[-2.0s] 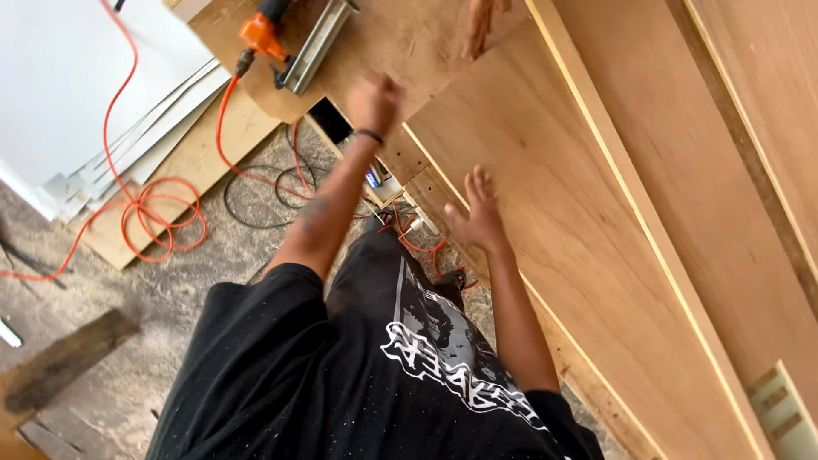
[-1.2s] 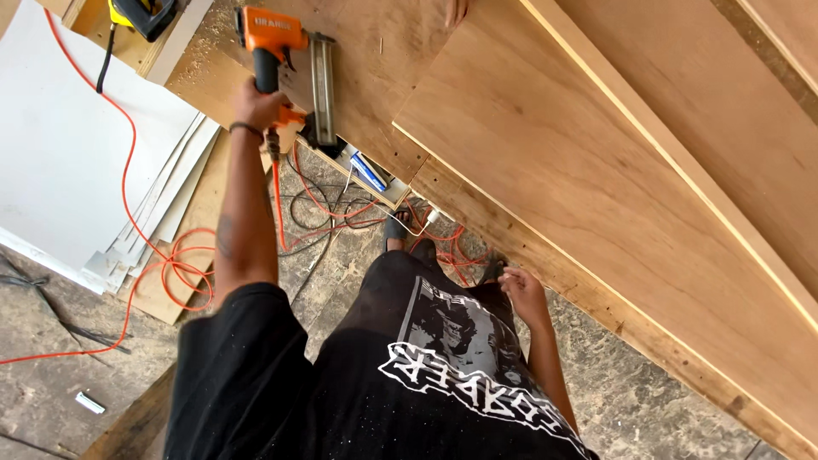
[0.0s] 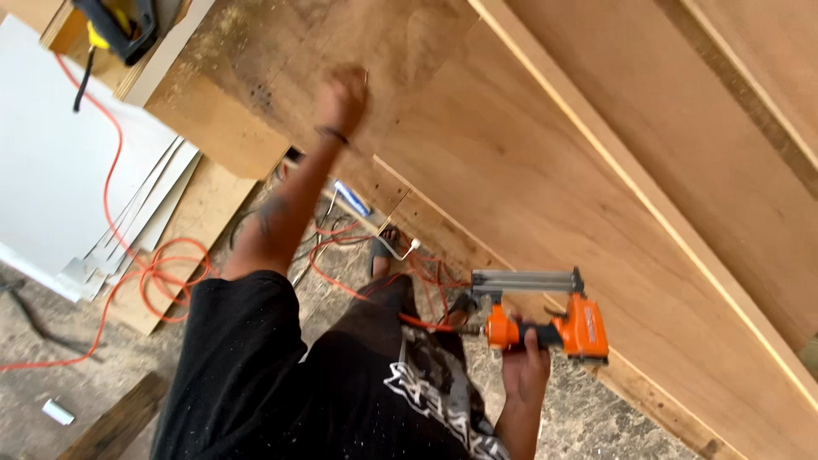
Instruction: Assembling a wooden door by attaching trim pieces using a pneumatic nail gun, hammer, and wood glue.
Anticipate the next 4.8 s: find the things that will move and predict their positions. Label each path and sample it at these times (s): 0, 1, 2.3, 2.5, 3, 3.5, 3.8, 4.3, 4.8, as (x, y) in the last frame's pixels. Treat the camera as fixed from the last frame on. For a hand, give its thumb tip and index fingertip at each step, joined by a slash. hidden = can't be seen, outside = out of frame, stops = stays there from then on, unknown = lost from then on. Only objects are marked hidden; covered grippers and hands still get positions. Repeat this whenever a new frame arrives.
orange pneumatic nail gun: (547, 327) (458, 187) (597, 303) (471, 202) (415, 169) (411, 172) (436, 200) (567, 318) (566, 316)
rubber mallet with wooden handle: hidden (342, 25) (353, 111) (370, 105) (383, 102) (382, 102) (374, 116) stops
left hand: (358, 88)/(359, 71) (328, 101)/(316, 98) (368, 139)/(358, 141) (371, 144)/(365, 144) (384, 150)/(382, 152) (375, 150)/(378, 161) (388, 155)/(382, 152) (487, 258)/(517, 225) (491, 253)/(530, 231)
right hand: (530, 332)/(530, 319) (445, 205)/(439, 198) (556, 308)/(568, 295) (465, 220)/(468, 219) (418, 186)/(421, 190) (410, 190)/(413, 192) (435, 222)/(429, 219) (551, 324)/(551, 323) (552, 328)/(550, 327)

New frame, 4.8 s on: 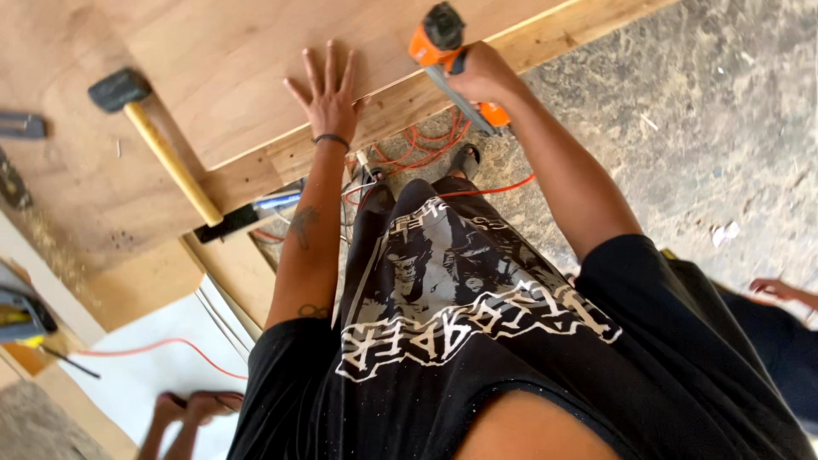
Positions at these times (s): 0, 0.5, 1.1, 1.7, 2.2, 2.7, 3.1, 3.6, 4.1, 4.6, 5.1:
orange pneumatic nail gun: (447, 59) (439, 47) (428, 49) (430, 47) (428, 47) (427, 48) (425, 47) (425, 48) (426, 48) (422, 52) (346, 93)
left hand: (369, 101)/(354, 48) (370, 99)/(352, 53) (362, 101)/(350, 55) (362, 100)/(350, 53) (361, 101)/(349, 54) (362, 103)/(350, 55) (361, 102)/(349, 57) (361, 104)/(348, 57) (362, 103)/(350, 57) (363, 109)/(346, 61) (233, 125)/(190, 114)
right hand: (452, 82)/(452, 83) (454, 90)/(452, 82) (448, 87)/(446, 82) (449, 88)/(447, 84) (449, 90)/(448, 88) (448, 89)/(448, 86) (445, 88)/(446, 84) (443, 87)/(446, 82) (445, 87)/(446, 87) (441, 84)/(441, 85) (364, 112)/(359, 112)

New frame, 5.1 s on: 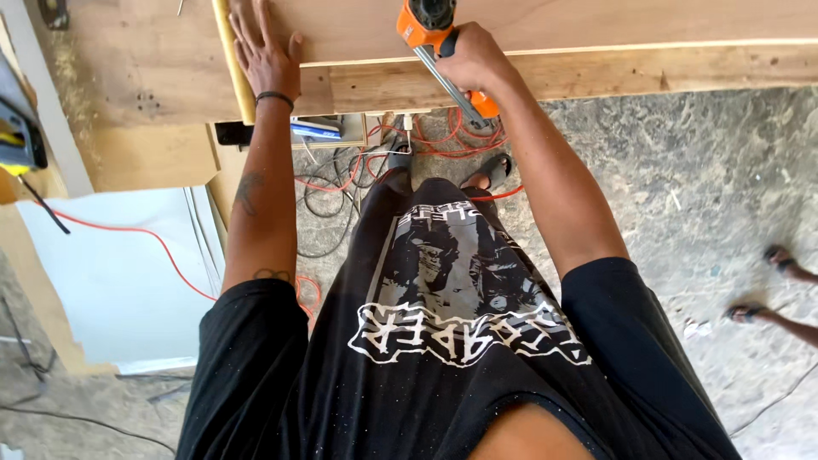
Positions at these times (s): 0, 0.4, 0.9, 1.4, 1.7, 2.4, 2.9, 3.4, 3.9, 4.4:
orange pneumatic nail gun: (437, 41) (386, 44) (389, 44) (538, 38) (663, 47) outside outside outside outside outside
left hand: (302, 31)/(263, 1) (302, 31)/(271, 11) (304, 31)/(274, 10) (305, 30)/(273, 6) (574, 43)/outside (594, 65)/outside (622, 60)/outside outside outside outside
right hand: (447, 69)/(441, 66) (403, 66)/(398, 69) (406, 70)/(399, 66) (539, 61)/(532, 50) (655, 66)/(653, 66) (800, 68)/(802, 58) outside outside outside outside

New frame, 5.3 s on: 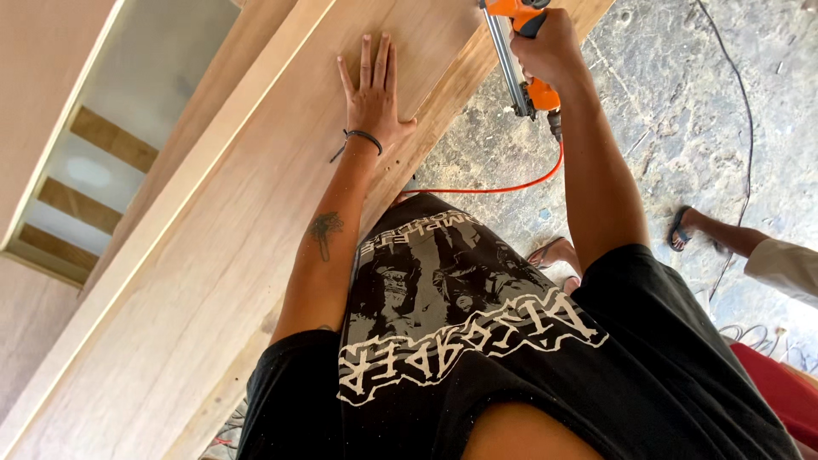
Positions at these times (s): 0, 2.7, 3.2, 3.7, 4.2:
orange pneumatic nail gun: (524, 38) outside outside outside outside
long wooden trim strip: (173, 204) (225, 181) (235, 168) (244, 154) (268, 192)
left hand: (413, 125)/(392, 46) (352, 49)/(306, 27) (348, 40)/(306, 27) (354, 34)/(314, 45) (329, 109)/(315, 124)
right hand: (519, 45)/(516, 41) outside outside outside outside

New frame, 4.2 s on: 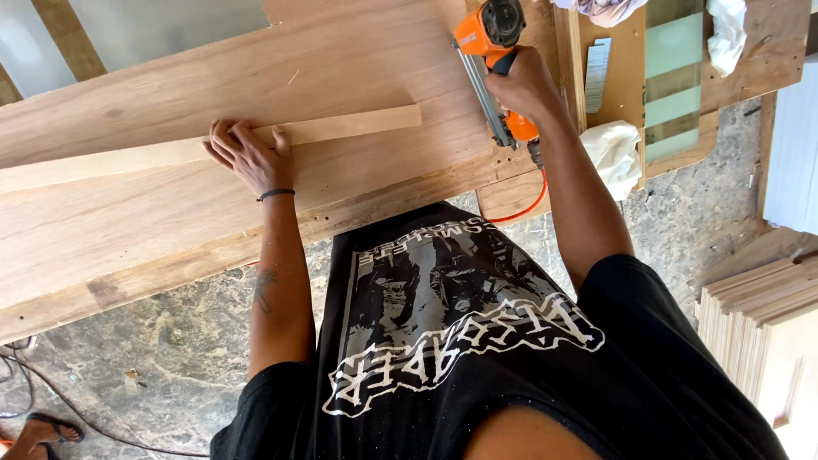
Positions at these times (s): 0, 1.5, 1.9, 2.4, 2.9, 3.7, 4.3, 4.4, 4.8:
orange pneumatic nail gun: (495, 64) (399, 240) (305, 172) (369, 93) (369, 89) (369, 99) (339, 129) (318, 134) (111, 212)
long wooden trim strip: (179, 153) outside stops
left hand: (276, 128)/(255, 131) (307, 242)/(305, 242) (285, 232)/(291, 217) (332, 178)/(314, 164) (327, 233)/(319, 212) (314, 165)/(287, 124) (299, 152)/(304, 180) (279, 166)/(290, 190) (107, 287)/(151, 273)
right hand: (494, 86)/(491, 80) (396, 258)/(395, 255) (298, 162)/(308, 168) (368, 136)/(377, 117) (359, 162)/(358, 141) (344, 175)/(350, 143) (389, 86)/(393, 85) (374, 117)/(377, 107) (286, 157)/(281, 134)

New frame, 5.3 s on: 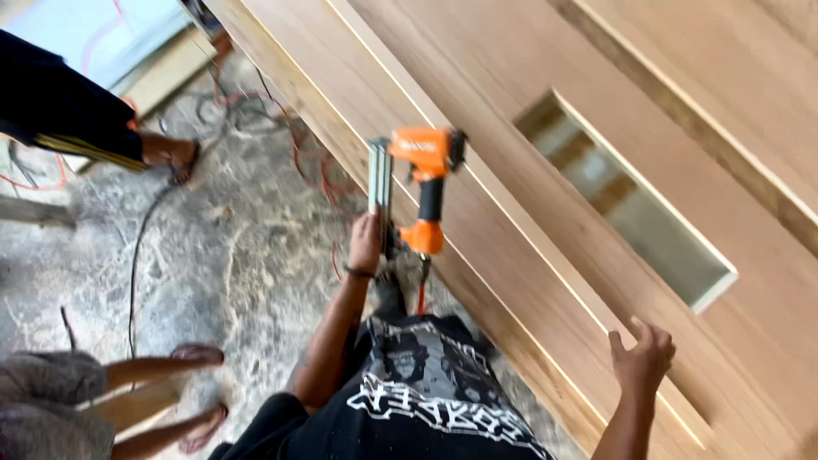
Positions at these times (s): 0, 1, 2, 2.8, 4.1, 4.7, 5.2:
orange pneumatic nail gun: (419, 181) outside outside outside outside outside outside
orange air hose: (336, 262) (316, 108) outside outside outside (323, 17) (363, 52)
left hand: (373, 208)/(389, 224) (149, 99)/(153, 109) outside outside outside outside (287, 21)/(301, 1)
right hand: (605, 329)/(620, 318) outside outside outside outside outside outside

